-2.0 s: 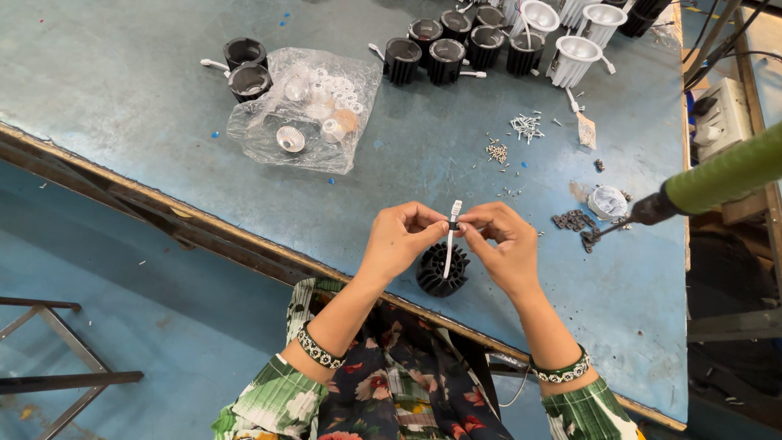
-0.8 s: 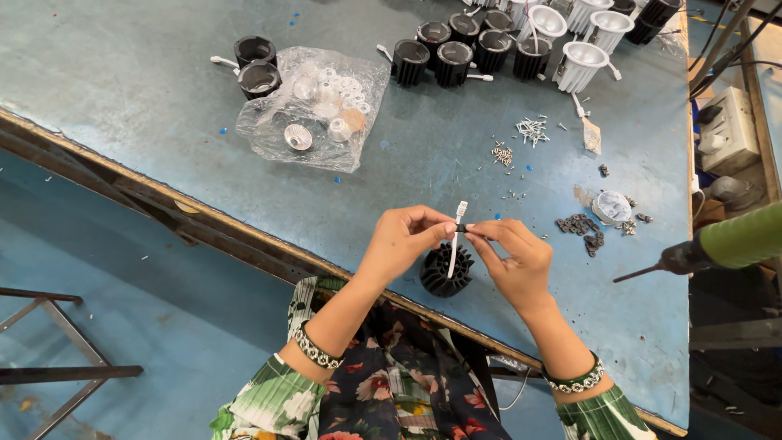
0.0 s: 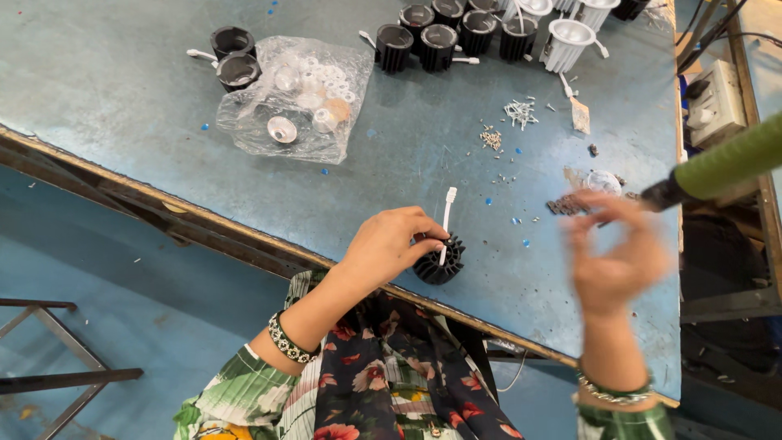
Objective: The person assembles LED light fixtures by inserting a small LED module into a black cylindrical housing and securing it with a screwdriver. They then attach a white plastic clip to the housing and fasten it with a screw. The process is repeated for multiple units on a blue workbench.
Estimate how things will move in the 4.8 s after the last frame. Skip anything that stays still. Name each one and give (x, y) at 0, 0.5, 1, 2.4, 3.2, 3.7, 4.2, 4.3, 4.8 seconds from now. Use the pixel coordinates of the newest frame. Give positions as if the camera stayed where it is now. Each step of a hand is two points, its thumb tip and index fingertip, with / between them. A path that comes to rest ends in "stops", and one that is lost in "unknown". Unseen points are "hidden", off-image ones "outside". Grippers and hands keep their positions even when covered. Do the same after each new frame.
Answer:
green electric screwdriver: (727, 166) (703, 117) (666, 158) (645, 147) (625, 138) (609, 131) (593, 125) (589, 125) (613, 120)
left hand: (440, 245)/(441, 237) (438, 247)/(441, 242) (436, 248)/(440, 240) (439, 254)/(441, 247) (438, 253)/(439, 247) (440, 249)/(442, 247) (439, 254)/(440, 252) stops
right hand: (576, 222)/(598, 205) (771, 94)/(748, 69) (755, 191)/(648, 138) (724, 186)/(616, 130) (692, 175)/(588, 127) (667, 165)/(566, 123) (652, 159)/(550, 125) (647, 164)/(546, 130) (686, 149)/(569, 117)

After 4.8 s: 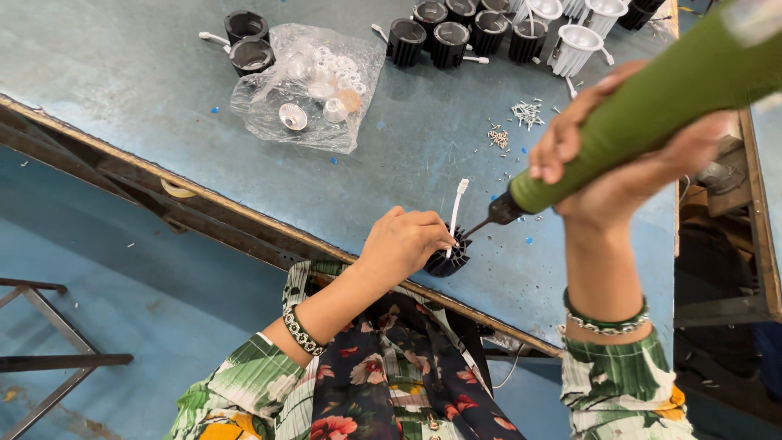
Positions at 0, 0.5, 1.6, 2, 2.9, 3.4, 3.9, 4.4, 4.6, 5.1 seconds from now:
green electric screwdriver: (641, 112) (640, 122) (612, 113) (578, 102) (639, 148) (637, 146) (629, 134) (623, 132) (648, 142) (619, 124)
left hand: (444, 245)/(448, 245) (439, 262)/(446, 232) (441, 281)/(440, 218) (450, 280)/(447, 225) stops
right hand: (713, 143)/(592, 111) (715, 163)/(600, 127) (682, 146)/(567, 126) (645, 135)/(536, 118) (755, 175)/(621, 131) (743, 175)/(614, 138) (749, 145)/(599, 120) (743, 150)/(590, 112) (781, 156)/(636, 106) (705, 161)/(579, 131)

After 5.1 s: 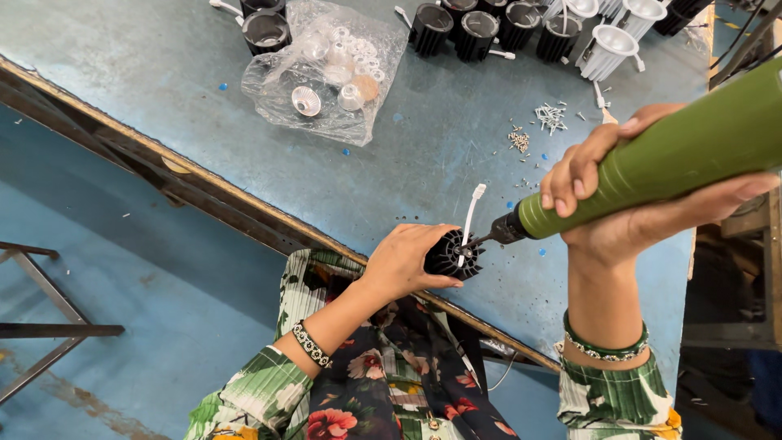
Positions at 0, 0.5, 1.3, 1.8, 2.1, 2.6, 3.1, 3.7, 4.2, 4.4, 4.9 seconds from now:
black finned LED housing with white wire: (453, 255) (454, 256) (454, 257) (452, 258) (454, 260) (454, 258) (454, 256) (455, 255) (442, 258) (413, 208) (421, 215)
green electric screwdriver: (666, 156) (638, 135) (726, 198) (684, 229) (694, 208) (674, 195) (660, 174) (699, 196) (720, 265) (748, 266) (748, 266)
left hand: (459, 286)/(458, 229) (459, 287)/(458, 231) (457, 288)/(455, 231) (455, 290)/(454, 230) (457, 290)/(456, 231) (455, 290)/(456, 229) (457, 287)/(456, 225) (457, 289)/(456, 228) (450, 286)/(438, 227) (434, 236)/(406, 174) (434, 252)/(441, 185)
right hand: (760, 210)/(619, 156) (707, 183)/(586, 139) outside/(738, 162) outside/(695, 210) outside/(690, 187) outside/(660, 179) outside/(629, 161) outside/(706, 156) (748, 322)/(763, 293) (674, 355)/(730, 368) (494, 306)/(509, 287)

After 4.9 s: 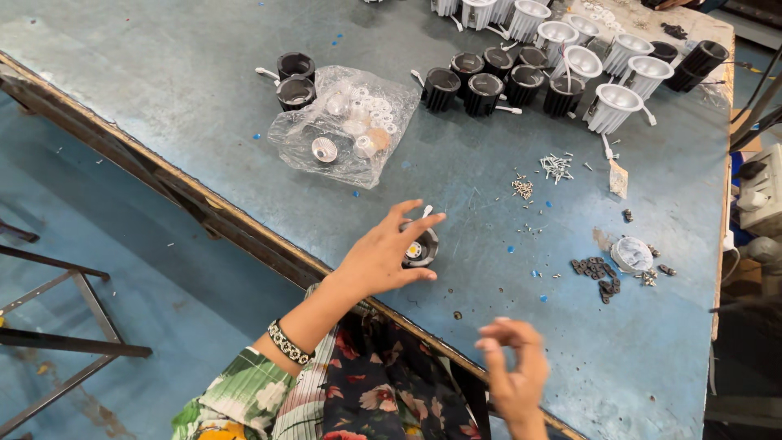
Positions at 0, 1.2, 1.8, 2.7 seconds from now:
black finned LED housing with white wire: (417, 246) (277, 73) (284, 67) (284, 67)
left hand: (430, 281)/(436, 218) (298, 67)/(262, 55) (349, 36)/(334, 16) (504, 144)/(513, 109)
right hand: (491, 339)/(505, 321) (428, 346)/(437, 335) (434, 333)/(442, 332) (429, 340)/(444, 340)

